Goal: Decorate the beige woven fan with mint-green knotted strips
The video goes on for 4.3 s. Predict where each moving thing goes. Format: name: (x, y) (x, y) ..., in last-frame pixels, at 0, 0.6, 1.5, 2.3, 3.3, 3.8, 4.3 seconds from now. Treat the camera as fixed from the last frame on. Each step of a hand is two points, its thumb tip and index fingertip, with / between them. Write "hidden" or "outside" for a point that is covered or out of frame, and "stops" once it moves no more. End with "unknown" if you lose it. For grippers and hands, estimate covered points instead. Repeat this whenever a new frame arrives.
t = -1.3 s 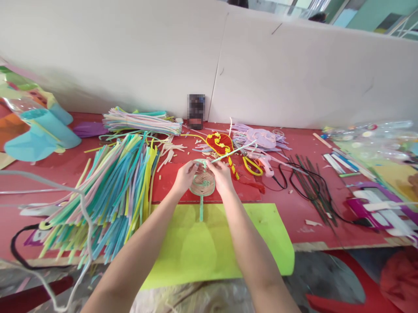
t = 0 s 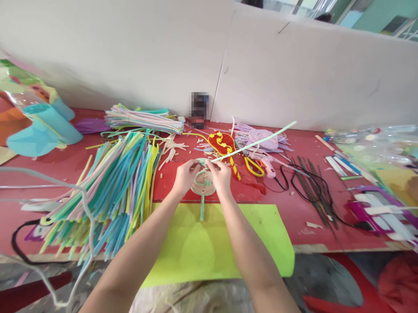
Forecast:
mint-green pipe cleaner with knotted end: (247, 147) (234, 145) (241, 156) (237, 220) (210, 213) (217, 209) (239, 208)
left hand: (200, 166)/(202, 164) (200, 165)/(201, 166) (197, 161)/(197, 164) (208, 174)/(206, 177) (205, 170)/(209, 165) (206, 175)/(209, 174) (209, 179)/(212, 178)
right hand: (208, 161)/(207, 164) (207, 162)/(206, 166) (205, 164)/(202, 162) (209, 169)/(207, 174) (213, 164)/(211, 167) (210, 167)/(208, 171) (209, 168)/(209, 172)

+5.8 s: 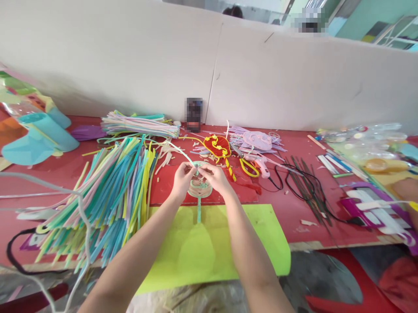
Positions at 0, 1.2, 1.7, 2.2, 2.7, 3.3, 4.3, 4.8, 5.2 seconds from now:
mint-green pipe cleaner with knotted end: (179, 150) (142, 150) (198, 151) (174, 149) (183, 142) (167, 139) (228, 139) (230, 144) (234, 161)
left hand: (197, 166)/(194, 168) (191, 164)/(185, 168) (197, 167)/(198, 166) (197, 168)/(197, 164) (197, 168)/(198, 165) (196, 167)/(196, 165) stops
right hand: (199, 169)/(198, 173) (195, 170)/(192, 172) (203, 166)/(200, 168) (201, 165)/(198, 167) (202, 165)/(199, 168) (200, 166)/(196, 170) (203, 164)/(204, 165) stops

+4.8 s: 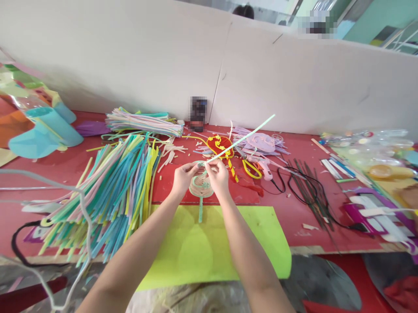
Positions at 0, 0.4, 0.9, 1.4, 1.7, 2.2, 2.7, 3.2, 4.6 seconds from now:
mint-green pipe cleaner with knotted end: (235, 144) (238, 162) (222, 157) (222, 146) (208, 138) (175, 147) (230, 143) (231, 164) (226, 200)
right hand: (207, 164)/(208, 166) (205, 165)/(205, 165) (211, 162)/(209, 165) (207, 165)/(206, 159) (205, 166)/(203, 158) (204, 167)/(199, 162) (206, 164)/(207, 165) (206, 167)/(204, 165) (207, 166)/(207, 168)

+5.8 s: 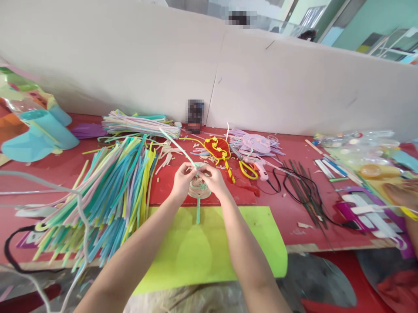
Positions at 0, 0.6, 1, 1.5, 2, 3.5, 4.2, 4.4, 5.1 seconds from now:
mint-green pipe cleaner with knotted end: (182, 150) (172, 157) (165, 158) (182, 149) (161, 172) (172, 152) (167, 148) stops
right hand: (198, 172)/(198, 173) (199, 169)/(198, 172) (197, 169)/(197, 172) (201, 169)/(200, 170) (200, 168)/(201, 172) (202, 171)/(200, 174) (202, 167)/(202, 171) (201, 167)/(201, 171) (204, 164)/(200, 167)

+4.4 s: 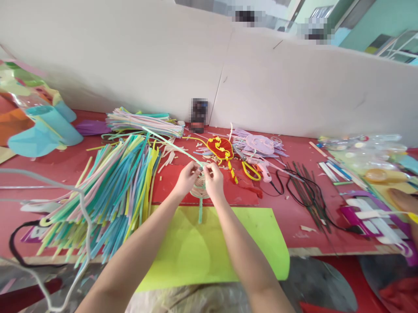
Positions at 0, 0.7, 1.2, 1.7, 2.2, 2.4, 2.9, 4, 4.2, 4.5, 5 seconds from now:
mint-green pipe cleaner with knotted end: (176, 148) (174, 149) (174, 143) (173, 151) (180, 146) (180, 158) (181, 179) (196, 175) (186, 185) (204, 207) (238, 168)
left hand: (202, 169)/(201, 171) (202, 169)/(201, 171) (199, 169)/(201, 170) (197, 168)/(197, 168) (194, 165)/(194, 159) (199, 173)/(205, 170) (202, 173)/(203, 167) (210, 173)/(213, 178) (207, 174)/(208, 178) (213, 183)/(209, 189) (213, 180)/(211, 182)
right hand: (205, 167)/(204, 171) (208, 164)/(203, 167) (204, 167)/(203, 169) (199, 172)/(200, 172) (204, 173)/(205, 173) (205, 174)/(207, 175) (213, 171)/(212, 170) (218, 177)/(215, 177) (218, 179)/(216, 180) (216, 179)/(213, 180) (210, 181)/(207, 177)

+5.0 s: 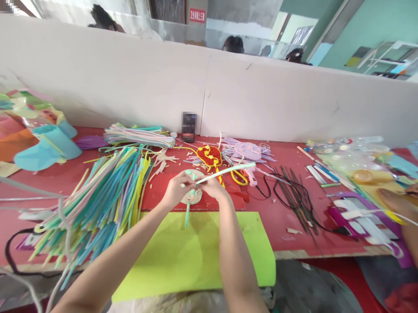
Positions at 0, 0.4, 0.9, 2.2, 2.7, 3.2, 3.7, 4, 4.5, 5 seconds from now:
mint-green pipe cleaner with knotted end: (219, 173) (220, 175) (194, 163) (206, 161) (208, 159) (202, 163) (210, 165) (214, 171) stops
left hand: (196, 185)/(195, 187) (198, 185)/(195, 181) (191, 185)/(189, 184) (187, 177)/(187, 180) (186, 178)/(187, 181) (187, 178)/(186, 178) (186, 176)/(187, 176) (184, 175)/(186, 177) stops
right hand: (195, 187)/(192, 183) (196, 186)/(190, 184) (187, 189)/(187, 189) (188, 179)/(188, 179) (189, 179)/(187, 178) (189, 173)/(191, 177) (192, 172)/(193, 173) (191, 173)/(192, 173) stops

